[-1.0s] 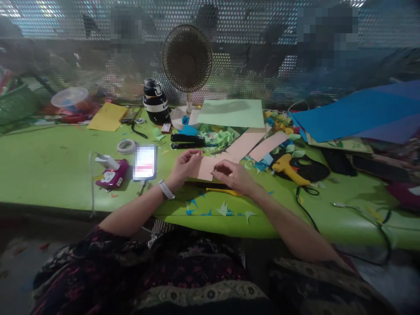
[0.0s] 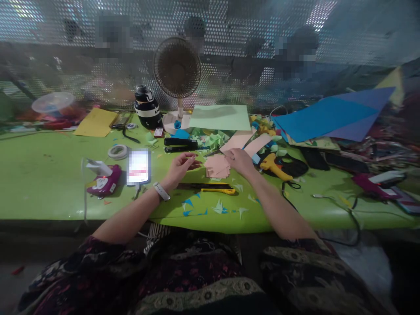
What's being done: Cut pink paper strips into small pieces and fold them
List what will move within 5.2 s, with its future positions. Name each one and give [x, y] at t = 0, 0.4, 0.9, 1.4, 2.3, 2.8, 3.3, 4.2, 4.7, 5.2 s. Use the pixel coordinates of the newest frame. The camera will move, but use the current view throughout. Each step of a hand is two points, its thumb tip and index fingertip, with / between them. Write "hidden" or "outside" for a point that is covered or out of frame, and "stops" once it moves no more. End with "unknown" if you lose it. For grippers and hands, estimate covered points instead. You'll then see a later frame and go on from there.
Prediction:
pink paper strip: [235, 144] [235, 144] [192, 158] [205, 155] [206, 154] [209, 154] [209, 155] [203, 154] stops
left hand: [197, 156]/[197, 156] [197, 156]/[197, 156] [195, 154]/[199, 162] [203, 164]/[206, 165] [206, 172]/[208, 164] [208, 174]/[208, 173] [207, 180]/[207, 175] [203, 164]/[203, 165] [200, 161]/[202, 160] [201, 162]/[202, 160]
right hand: [226, 157]/[227, 154] [234, 150]/[232, 154] [204, 184]/[198, 186] [205, 170]/[208, 171] [210, 161]/[214, 164] [213, 160]/[219, 162] [213, 160]/[219, 163] [205, 172]/[206, 173] [204, 169]/[205, 173] [204, 170]/[203, 171]

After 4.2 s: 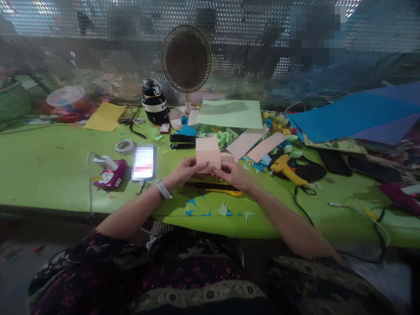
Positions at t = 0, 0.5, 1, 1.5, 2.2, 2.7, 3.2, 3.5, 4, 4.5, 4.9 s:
left hand: [209, 163]/[209, 164] [206, 160]/[208, 159] [206, 161]/[208, 158] [206, 161]/[207, 159] [214, 176]/[212, 178] [211, 177]/[210, 180] [211, 175]/[207, 179] [211, 175]/[208, 178] [209, 176]/[206, 178] [200, 157]/[203, 157] [203, 163]/[203, 149]
right hand: [211, 171]/[212, 173] [210, 169]/[210, 172] [210, 170]/[208, 171] [210, 169]/[208, 170] [211, 168]/[212, 170] [210, 175]/[212, 174] [216, 178]/[219, 178] [216, 176]/[219, 176] [214, 174]/[219, 178] stops

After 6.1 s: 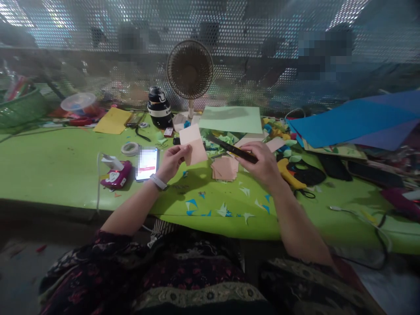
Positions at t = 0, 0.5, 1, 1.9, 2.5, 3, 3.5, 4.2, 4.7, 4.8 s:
yellow and black utility knife: [238, 151] [231, 162] [227, 164] [224, 166] [223, 167] [221, 170] [209, 186] [216, 185] stops
pink paper strip: [193, 144] [195, 150] [195, 148] [194, 148] [193, 149] [194, 150] [194, 149] [201, 153] [207, 159] [208, 160]
left hand: [189, 147]/[187, 151] [192, 149]/[190, 145] [193, 150]/[186, 137] [193, 150]/[192, 151] [192, 149]/[190, 151] [194, 150]/[191, 152] [194, 150]/[190, 152] [199, 154]/[195, 157] [204, 158]/[203, 158] [205, 159]/[204, 159]
right hand: [238, 156]/[239, 151] [232, 166]/[229, 159] [230, 168]/[222, 160] [226, 169]/[219, 162] [226, 170]/[217, 163] [221, 172]/[215, 166] [212, 190]/[205, 186] [223, 161]/[229, 168] [219, 169]/[209, 161] [216, 175]/[207, 173]

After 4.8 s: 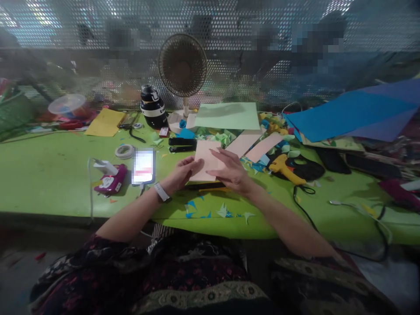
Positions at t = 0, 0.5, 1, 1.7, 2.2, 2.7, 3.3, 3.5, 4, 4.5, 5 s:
pink paper strip: [205, 160] [209, 165] [210, 167] [210, 167] [211, 168] [211, 170] [210, 170] [208, 167] [204, 164] [209, 162] [216, 158]
left hand: [203, 159]/[202, 159] [197, 154]/[207, 161] [207, 166]/[210, 165] [206, 166]/[210, 165] [208, 167]/[210, 169] [210, 169]/[213, 168] [214, 179]/[211, 184] [212, 178]/[209, 181] [209, 176]/[208, 177] [206, 173]/[203, 176] [199, 165]/[200, 167]
right hand: [214, 175]/[205, 173] [216, 165]/[218, 167] [216, 165]/[219, 170] [215, 166]/[218, 169] [217, 162]/[219, 163] [216, 163]/[219, 166] [213, 166]/[218, 168] [209, 179]/[212, 179] [214, 176]/[218, 178] [218, 172]/[221, 173] [224, 166]/[227, 170]

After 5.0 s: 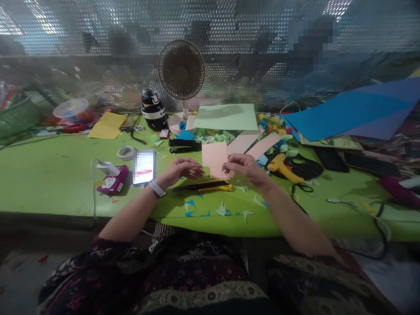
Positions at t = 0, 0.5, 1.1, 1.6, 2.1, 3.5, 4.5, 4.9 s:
yellow and black utility knife: [213, 186] [213, 186] [213, 186] [212, 187] [213, 183] [225, 166] [225, 164] [225, 162]
pink paper strip: [215, 157] [209, 163] [199, 154] [193, 180] [193, 179] [187, 155] [196, 159] [195, 153]
left hand: [198, 165]/[200, 167] [208, 169]/[207, 168] [197, 158]/[196, 158] [195, 155]/[191, 158] [198, 171]/[197, 158] [184, 146]/[180, 147] [197, 158]/[195, 156] [192, 152]/[192, 157]
right hand: [222, 166]/[225, 169] [210, 177]/[210, 178] [213, 181]/[211, 178] [212, 193]/[204, 187] [214, 188]/[209, 184] [231, 172]/[229, 166] [229, 168]/[227, 162] [228, 167]/[228, 161]

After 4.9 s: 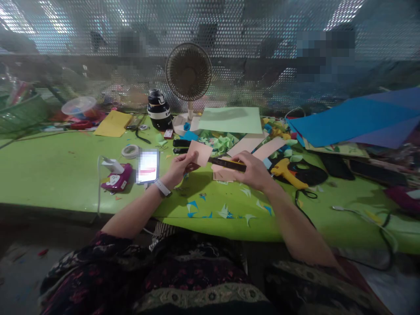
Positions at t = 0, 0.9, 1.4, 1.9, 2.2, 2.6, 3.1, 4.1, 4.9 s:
pink paper strip: [199, 154] [204, 154] [203, 166] [202, 163] [201, 162] [200, 162] [199, 161] [199, 159] [203, 159]
left hand: [197, 153]/[196, 158] [205, 164]/[203, 159] [206, 165]/[209, 164] [203, 159]/[206, 162] [201, 158]/[205, 160] [200, 156]/[204, 158] [198, 155]/[203, 157] [198, 154]/[202, 155] [202, 156]/[203, 159]
right hand: [232, 169]/[231, 163] [232, 170]/[229, 163] [231, 174]/[229, 170] [232, 172]/[229, 167] [232, 173]/[228, 167] [234, 172]/[228, 167] [232, 172]/[226, 166] [223, 173]/[221, 169] [223, 173]/[222, 168]

